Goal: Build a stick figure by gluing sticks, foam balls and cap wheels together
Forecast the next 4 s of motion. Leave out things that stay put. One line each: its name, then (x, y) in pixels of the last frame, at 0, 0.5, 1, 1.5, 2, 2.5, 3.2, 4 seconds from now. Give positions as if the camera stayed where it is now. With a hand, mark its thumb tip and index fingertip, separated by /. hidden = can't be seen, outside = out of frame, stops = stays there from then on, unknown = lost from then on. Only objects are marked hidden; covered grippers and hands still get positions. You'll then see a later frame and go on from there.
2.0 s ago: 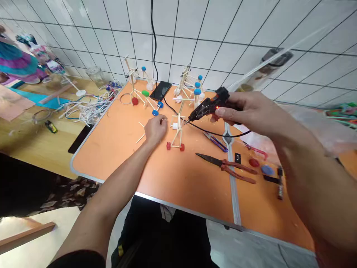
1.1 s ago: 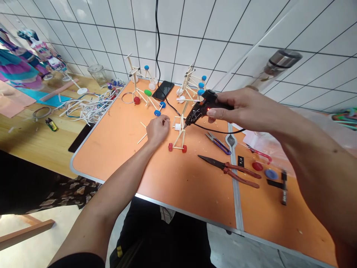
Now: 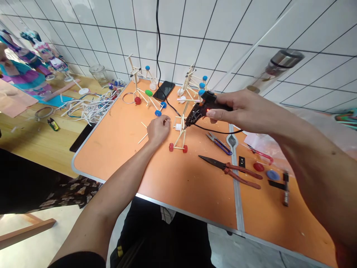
black hot glue gun: (203, 108) (203, 108) (203, 108) (203, 108) (204, 108) (204, 109) (208, 114) (231, 131)
right hand: (199, 116)/(214, 119) (198, 116)/(218, 118) (198, 116)/(218, 118) (200, 116)/(218, 118) (201, 116)/(218, 119) (204, 116)/(219, 119) (203, 122)/(215, 125) (225, 137)/(224, 131)

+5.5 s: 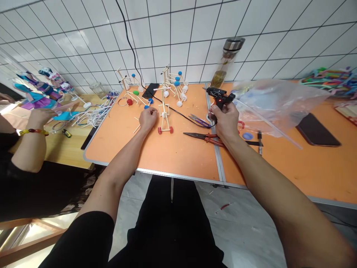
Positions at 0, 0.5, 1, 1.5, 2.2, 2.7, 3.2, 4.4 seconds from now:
black hot glue gun: (219, 98) (216, 96) (213, 99) (212, 100) (209, 102) stops
right hand: (211, 106)/(217, 104) (208, 108)/(214, 106) (204, 108)/(210, 108) (204, 110)/(210, 109) (201, 111)/(206, 109) stops

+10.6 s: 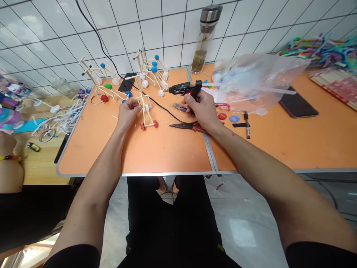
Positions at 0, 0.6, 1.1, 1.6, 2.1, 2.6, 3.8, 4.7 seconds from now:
black hot glue gun: (187, 89) (187, 87) (186, 87) (187, 88) (187, 89) (182, 81) (179, 92) (178, 92)
left hand: (143, 109)/(140, 107) (126, 95)/(127, 100) (138, 100)/(133, 105) (142, 108)/(141, 109) (141, 108)/(142, 109) (141, 108)/(141, 110) (138, 102)/(139, 106) (140, 101)/(139, 107)
right hand: (182, 91)/(186, 99) (181, 90)/(185, 96) (181, 90)/(182, 95) (180, 94)/(183, 98) (180, 96)/(184, 97) (175, 89)/(182, 92) (175, 99)/(177, 97) (174, 98)/(176, 95)

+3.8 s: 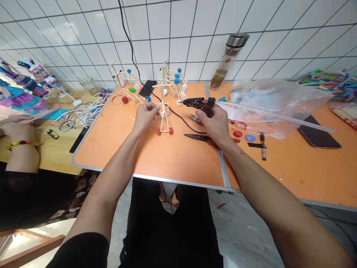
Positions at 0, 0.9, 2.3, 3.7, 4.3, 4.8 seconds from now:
stick tricycle model with red cap wheels: (164, 115) (164, 115) (165, 114) (159, 111) (159, 107) (161, 107)
left hand: (159, 107)/(159, 111) (160, 107)/(159, 112) (171, 114)/(167, 115) (162, 108)/(162, 109) (162, 111)/(161, 108) (163, 114)/(161, 112)

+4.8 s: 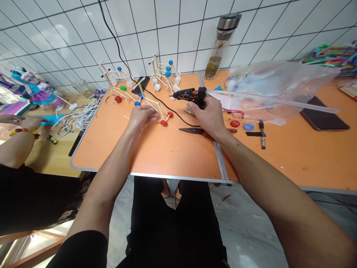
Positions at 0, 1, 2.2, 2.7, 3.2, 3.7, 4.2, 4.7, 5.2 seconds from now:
black hot glue gun: (191, 95) (193, 94) (193, 94) (193, 94) (192, 96) (193, 95) (194, 93) (183, 106) (180, 108)
left hand: (156, 110)/(154, 109) (138, 101)/(136, 100) (152, 109)/(150, 105) (155, 106)/(151, 104) (152, 100)/(145, 100) (149, 98)/(143, 99) (145, 94)/(141, 97) (155, 98)/(150, 97) (158, 99)/(153, 98)
right hand: (184, 101)/(188, 98) (185, 100)/(188, 98) (186, 101)/(190, 99) (186, 100)/(190, 98) (185, 101)/(189, 99) (186, 101)/(190, 98) (186, 99)/(191, 96) (182, 113)/(181, 104) (179, 112)/(178, 106)

